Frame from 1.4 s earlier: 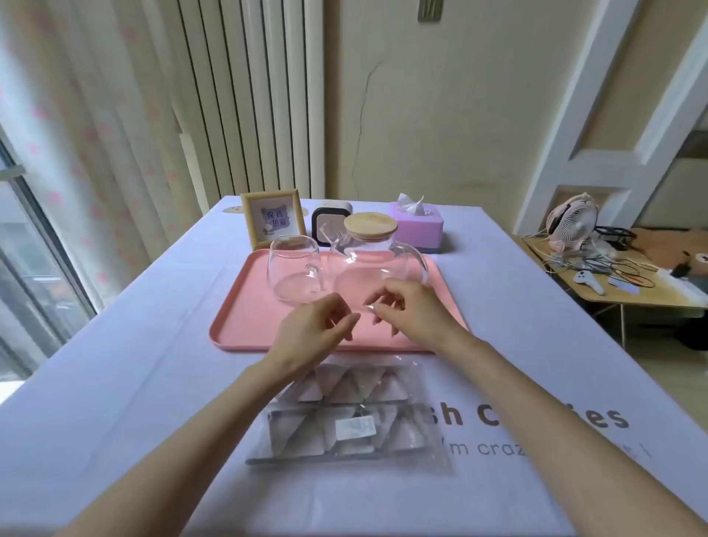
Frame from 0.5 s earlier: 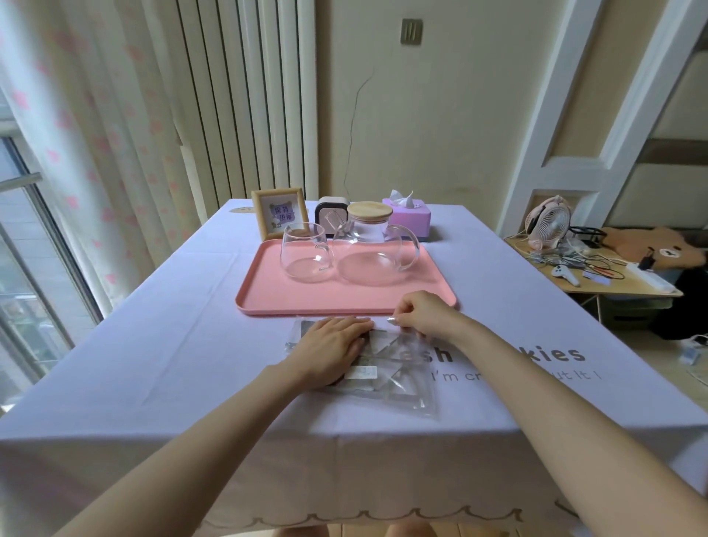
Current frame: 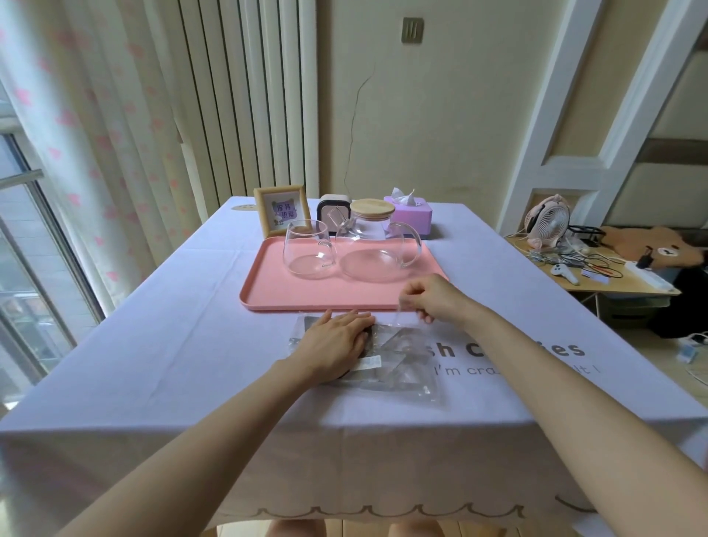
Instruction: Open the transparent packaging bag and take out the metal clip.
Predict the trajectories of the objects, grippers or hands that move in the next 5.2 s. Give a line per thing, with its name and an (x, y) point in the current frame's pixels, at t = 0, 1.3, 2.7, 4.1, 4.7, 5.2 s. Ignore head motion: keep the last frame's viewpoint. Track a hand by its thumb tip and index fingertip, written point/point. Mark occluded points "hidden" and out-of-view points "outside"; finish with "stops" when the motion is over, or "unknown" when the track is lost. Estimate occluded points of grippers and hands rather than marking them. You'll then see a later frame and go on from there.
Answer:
large clear plastic bag with label: (367, 360) (356, 348) (349, 340) (309, 337) (251, 340) (229, 331)
strip of triangular metal clips: (382, 338) (350, 327) (349, 320) (371, 319) (358, 322) (384, 325)
strip of triangular metal clips: (371, 373) (347, 358) (341, 354) (368, 348) (358, 353) (390, 356)
left hand: (365, 330)/(376, 312) (294, 317)/(276, 320) (290, 311)/(278, 319) (219, 298)/(198, 286) (291, 373)/(289, 311) (209, 337)/(246, 321)
right hand: (402, 300)/(405, 306) (425, 327)/(437, 346) (418, 337)/(401, 328) (434, 340)/(437, 343) (399, 334)/(415, 331) (438, 331)/(445, 330)

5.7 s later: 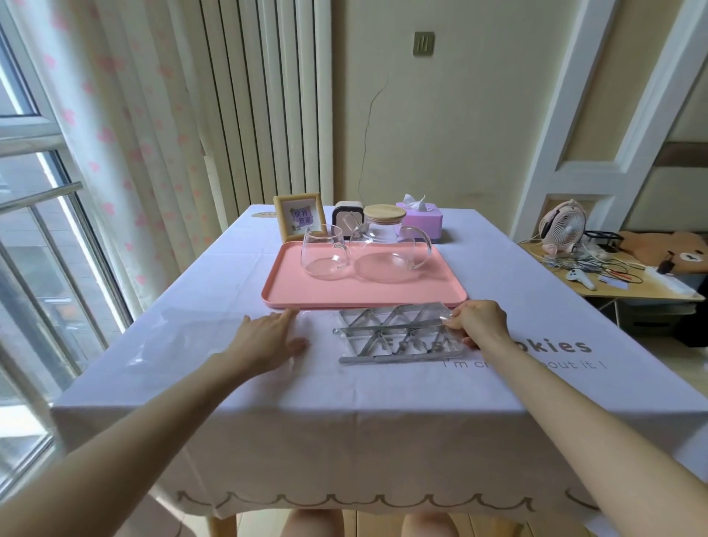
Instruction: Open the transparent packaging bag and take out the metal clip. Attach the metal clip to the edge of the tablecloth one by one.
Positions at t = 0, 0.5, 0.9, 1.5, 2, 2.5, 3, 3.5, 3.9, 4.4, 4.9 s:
large clear plastic bag with label: (199, 338) (216, 294) (218, 303) stops
strip of triangular metal clips: (391, 318) (382, 316) (381, 313) (387, 303) (382, 281) (366, 251) (370, 271) (378, 281) (381, 295) (382, 315) (378, 331)
narrow clear plastic sleeve: (393, 318) (384, 316) (384, 314) (392, 302) (386, 279) (365, 246) (367, 269) (378, 281) (380, 295) (382, 315) (376, 331)
left hand: (304, 339)/(297, 315) (222, 321)/(250, 330) (291, 295)/(307, 299) (360, 311)/(370, 298) (365, 280)/(374, 277) (365, 266)/(364, 260) (335, 252)/(333, 251) (338, 275)/(335, 273) (346, 307)/(342, 294) (351, 332)/(349, 300) (355, 317)/(348, 311)
right hand: (448, 322)/(451, 323) (435, 322)/(442, 326) (432, 313)/(445, 318) (426, 308)/(417, 293) (416, 287)/(419, 267) (389, 300)/(387, 295) (415, 283)/(416, 280) (434, 286)/(436, 276) (426, 293)/(428, 288) (425, 306)/(421, 289) (401, 310)/(410, 313)

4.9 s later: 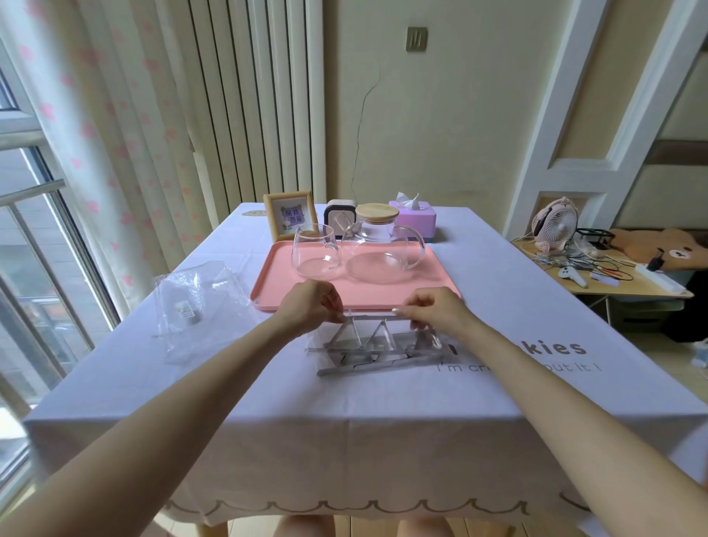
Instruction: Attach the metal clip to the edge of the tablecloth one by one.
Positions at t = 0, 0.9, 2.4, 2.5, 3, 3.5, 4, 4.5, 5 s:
strip of triangular metal clips: (371, 334) (361, 329) (392, 314) (391, 316) (376, 317) stops
strip of triangular metal clips: (381, 358) (381, 358) (381, 358) (381, 358) (381, 358) (366, 356) (362, 334) (369, 337) (389, 359)
narrow clear plastic sleeve: (384, 358) (384, 358) (384, 358) (384, 358) (384, 358) (368, 356) (365, 334) (372, 337) (395, 360)
narrow clear plastic sleeve: (368, 334) (359, 329) (395, 314) (393, 316) (378, 317) stops
left hand: (346, 320)/(339, 314) (328, 322)/(320, 312) (359, 335)/(346, 312) (354, 335)/(343, 310) (346, 372)/(335, 335) (346, 356)/(332, 345) (322, 311)/(316, 310) (348, 309)/(345, 310) (388, 371)/(388, 337)
right hand: (394, 313)/(403, 315) (379, 314)/(382, 317) (443, 302)/(446, 287) (440, 303)/(443, 290) (413, 335)/(410, 325) (386, 370)/(375, 331) (413, 343)/(408, 327) (408, 320)/(408, 318) (401, 340)/(404, 336)

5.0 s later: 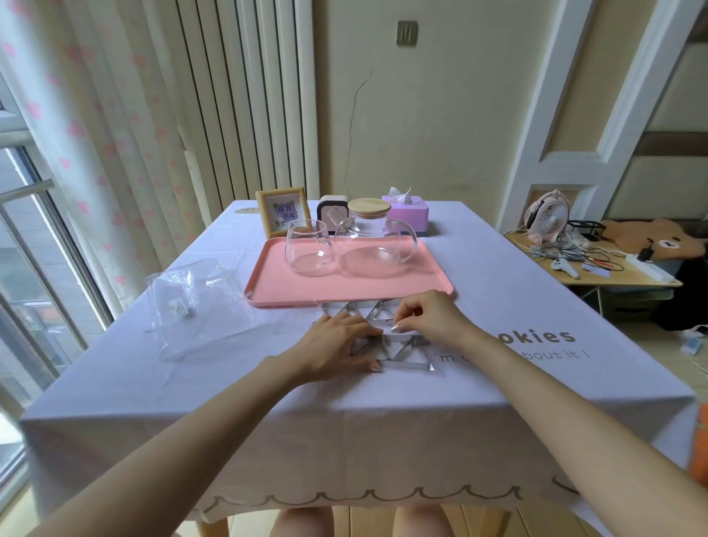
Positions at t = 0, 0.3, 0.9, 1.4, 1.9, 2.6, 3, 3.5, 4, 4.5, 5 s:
strip of triangular metal clips: (382, 351) (375, 343) (363, 338) (349, 339) (340, 341) (346, 331) (361, 331) (370, 334) (372, 336) (369, 338) (375, 341)
narrow clear plastic sleeve: (387, 351) (382, 343) (377, 338) (362, 339) (356, 340) (356, 331) (361, 331) (368, 334) (372, 336) stops
left hand: (382, 363)/(382, 330) (374, 357)/(369, 328) (354, 353)/(353, 328) (323, 345)/(303, 322) (291, 354)/(279, 318) (287, 313)/(281, 316) (310, 305)/(299, 314) (308, 319)/(292, 315) (328, 352)/(324, 315) (308, 354)/(314, 328) (299, 341)/(302, 338)
right hand: (395, 332)/(397, 328) (409, 321)/(413, 319) (414, 311)/(422, 316) (429, 339)/(433, 332) (434, 336)/(429, 328) (436, 330)/(432, 329) (437, 330)/(433, 328) (434, 327)/(431, 326) (431, 324)/(430, 324) (442, 306)/(438, 303) (426, 297)/(426, 297)

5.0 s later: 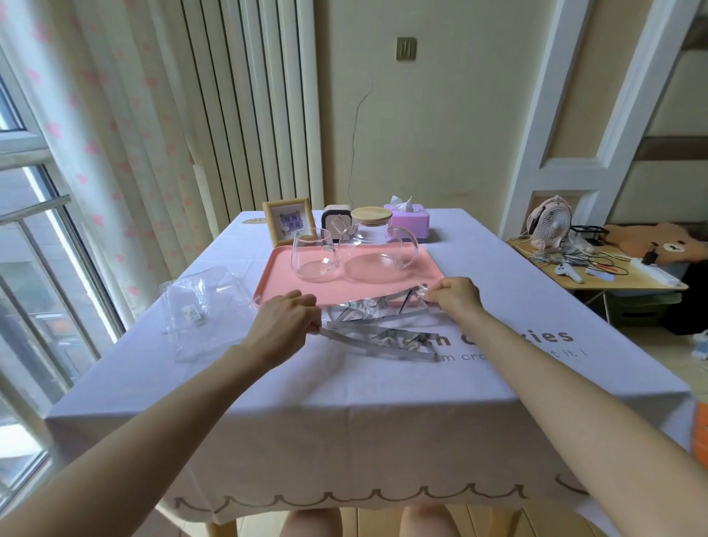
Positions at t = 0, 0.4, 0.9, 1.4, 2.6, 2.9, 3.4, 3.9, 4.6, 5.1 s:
strip of triangular metal clips: (377, 307) (384, 280) (387, 311) (424, 314) stops
strip of triangular metal clips: (378, 341) (375, 338) (378, 344) (368, 329) (374, 328) (372, 327) (373, 326) (369, 327) (364, 329) (365, 333)
narrow clear plastic sleeve: (374, 340) (370, 336) (373, 343) (356, 324) (357, 323) (350, 318) (353, 319) (345, 319) (307, 311) (223, 274)
narrow clear plastic sleeve: (379, 307) (386, 278) (389, 311) (428, 313) stops
left hand: (305, 343)/(308, 340) (314, 310)/(310, 309) (316, 351)/(318, 337) (335, 324)/(329, 316) (324, 321)/(317, 322) (307, 311)/(316, 315) (329, 319)/(310, 317) (311, 314)/(317, 320) (291, 295)/(305, 296) (247, 261)/(264, 256)
right hand: (427, 300)/(426, 300) (421, 252)/(426, 252) (441, 309)/(441, 308) (353, 348)/(344, 303) (391, 344)/(385, 308) (391, 346)/(383, 320) (391, 344)/(390, 332) (380, 345)/(384, 328) (362, 338)/(360, 324) (352, 348)/(347, 334)

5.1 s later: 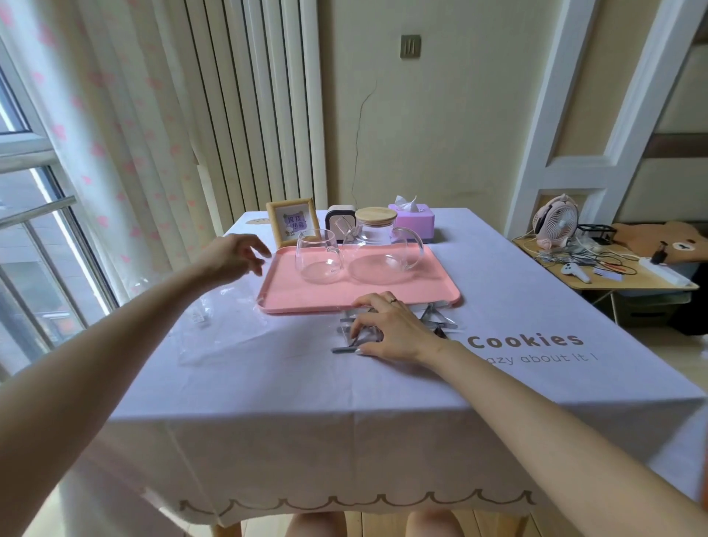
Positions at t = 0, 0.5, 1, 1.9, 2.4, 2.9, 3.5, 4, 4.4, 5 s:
strip of triangular metal clips: (429, 317) (429, 317) (379, 316) (390, 311) (382, 289) (362, 257) (353, 256) (352, 237) (352, 267) (352, 267)
strip of triangular metal clips: (371, 337) (363, 337) (390, 339) stops
narrow clear plastic sleeve: (227, 277) (213, 280) (228, 290) stops
narrow clear plastic sleeve: (434, 316) (434, 316) (382, 316) (392, 310) (385, 287) (363, 249) (353, 249) (350, 232) (348, 215) (348, 205)
left hand: (251, 263)/(268, 258) (205, 273)/(213, 268) (247, 272)/(231, 275) (344, 321)/(319, 297) (327, 322)/(331, 304) (351, 319)/(343, 307) (353, 325)/(342, 308) (352, 322)/(345, 304) (337, 326)/(344, 316) (359, 316)/(361, 301)
right hand: (357, 351)/(352, 337) (365, 338)/(354, 326) (411, 312)/(398, 308) (443, 304)/(440, 287) (424, 266)/(429, 250) (378, 201)/(375, 188) (358, 203)/(364, 198) (345, 171)/(354, 177) (352, 151)/(359, 162) (351, 147)/(358, 158)

